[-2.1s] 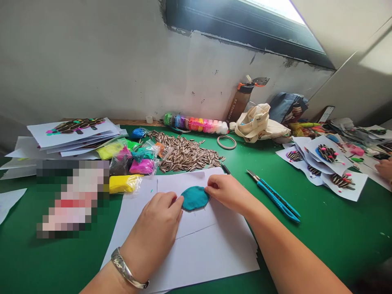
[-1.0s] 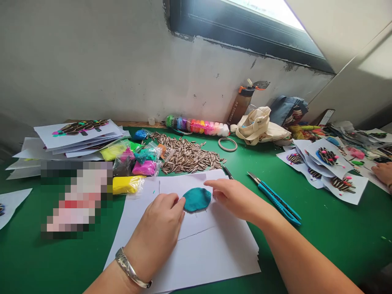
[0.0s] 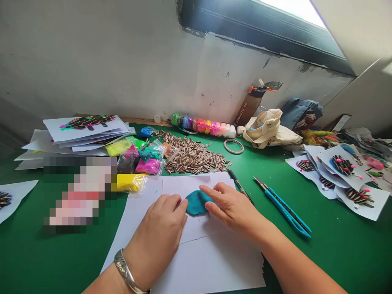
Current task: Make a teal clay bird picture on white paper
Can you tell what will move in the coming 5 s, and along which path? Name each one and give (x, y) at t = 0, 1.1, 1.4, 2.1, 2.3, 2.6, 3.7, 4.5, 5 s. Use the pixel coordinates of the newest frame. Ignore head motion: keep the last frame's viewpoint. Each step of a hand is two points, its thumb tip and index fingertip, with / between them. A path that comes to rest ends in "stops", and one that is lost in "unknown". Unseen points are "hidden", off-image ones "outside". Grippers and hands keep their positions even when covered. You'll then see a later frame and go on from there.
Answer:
right hand: (207, 204)/(199, 189) (195, 209)/(192, 196) (193, 212)/(188, 193) (192, 215)/(187, 195) (191, 217)/(186, 198) (189, 220)/(184, 198) (203, 207)/(198, 190) (225, 210)/(213, 201) (223, 212)/(211, 201)

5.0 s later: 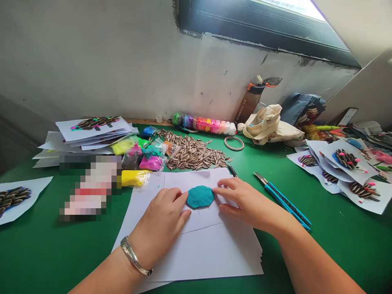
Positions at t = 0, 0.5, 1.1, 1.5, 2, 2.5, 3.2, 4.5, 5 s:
right hand: (222, 204)/(210, 195) (212, 206)/(206, 190) (213, 206)/(206, 186) (214, 204)/(208, 187) (215, 206)/(209, 193) (216, 205)/(209, 192) (219, 205)/(210, 191) (222, 204)/(212, 192) (222, 203)/(212, 184)

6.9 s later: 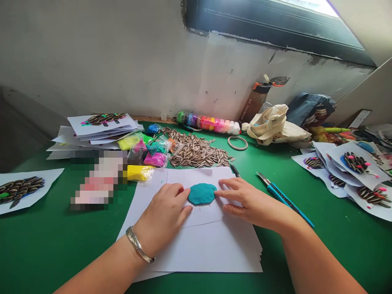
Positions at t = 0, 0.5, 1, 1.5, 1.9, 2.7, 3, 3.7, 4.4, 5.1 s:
right hand: (226, 207)/(213, 198) (226, 208)/(214, 200) (225, 207)/(215, 197) (224, 201)/(215, 186) (223, 201)/(213, 188) (226, 201)/(218, 207) (227, 206)/(218, 210) (227, 203)/(215, 204) (226, 200)/(217, 201) (225, 197)/(215, 198)

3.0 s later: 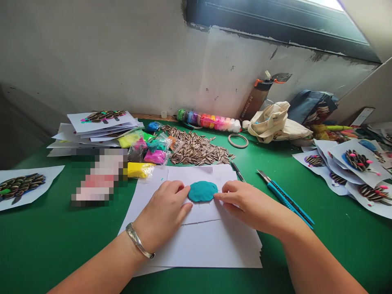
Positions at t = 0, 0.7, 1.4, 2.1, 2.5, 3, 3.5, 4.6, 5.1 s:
right hand: (227, 203)/(218, 207) (227, 200)/(216, 200) (227, 197)/(217, 198) (225, 194)/(216, 195) (224, 194)/(214, 191) (226, 195)/(214, 191) (226, 194)/(212, 188) (207, 199)/(206, 188) (212, 197)/(208, 182)

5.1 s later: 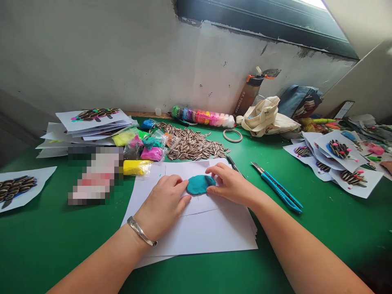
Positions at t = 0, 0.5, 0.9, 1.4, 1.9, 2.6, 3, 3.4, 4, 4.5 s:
left hand: (188, 195)/(189, 193) (188, 195)/(189, 194) (188, 195)/(189, 193) (188, 194)/(189, 193) (189, 194)/(189, 193) (184, 194)/(190, 185) (181, 193)/(188, 189) (181, 194)/(187, 193) (180, 190)/(185, 194) (178, 190)/(188, 190)
right hand: (210, 189)/(205, 176) (212, 188)/(207, 174) (212, 187)/(207, 174) (207, 190)/(204, 174) (202, 192)/(201, 177) (196, 191)/(200, 177) (192, 190)/(198, 175) (191, 188)/(197, 174) (189, 179)/(195, 173) (200, 175)/(196, 168)

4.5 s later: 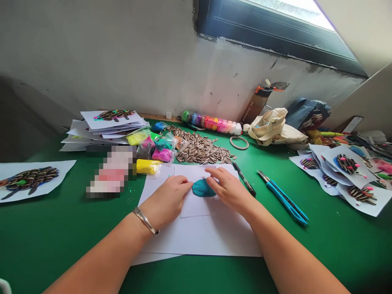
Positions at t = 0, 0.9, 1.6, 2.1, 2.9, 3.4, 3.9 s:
right hand: (208, 178)/(204, 171) (197, 196)/(194, 184) (202, 193)/(197, 179) (213, 189)/(208, 177) (217, 195)/(210, 182) (234, 188)/(222, 190) (235, 192)/(220, 192)

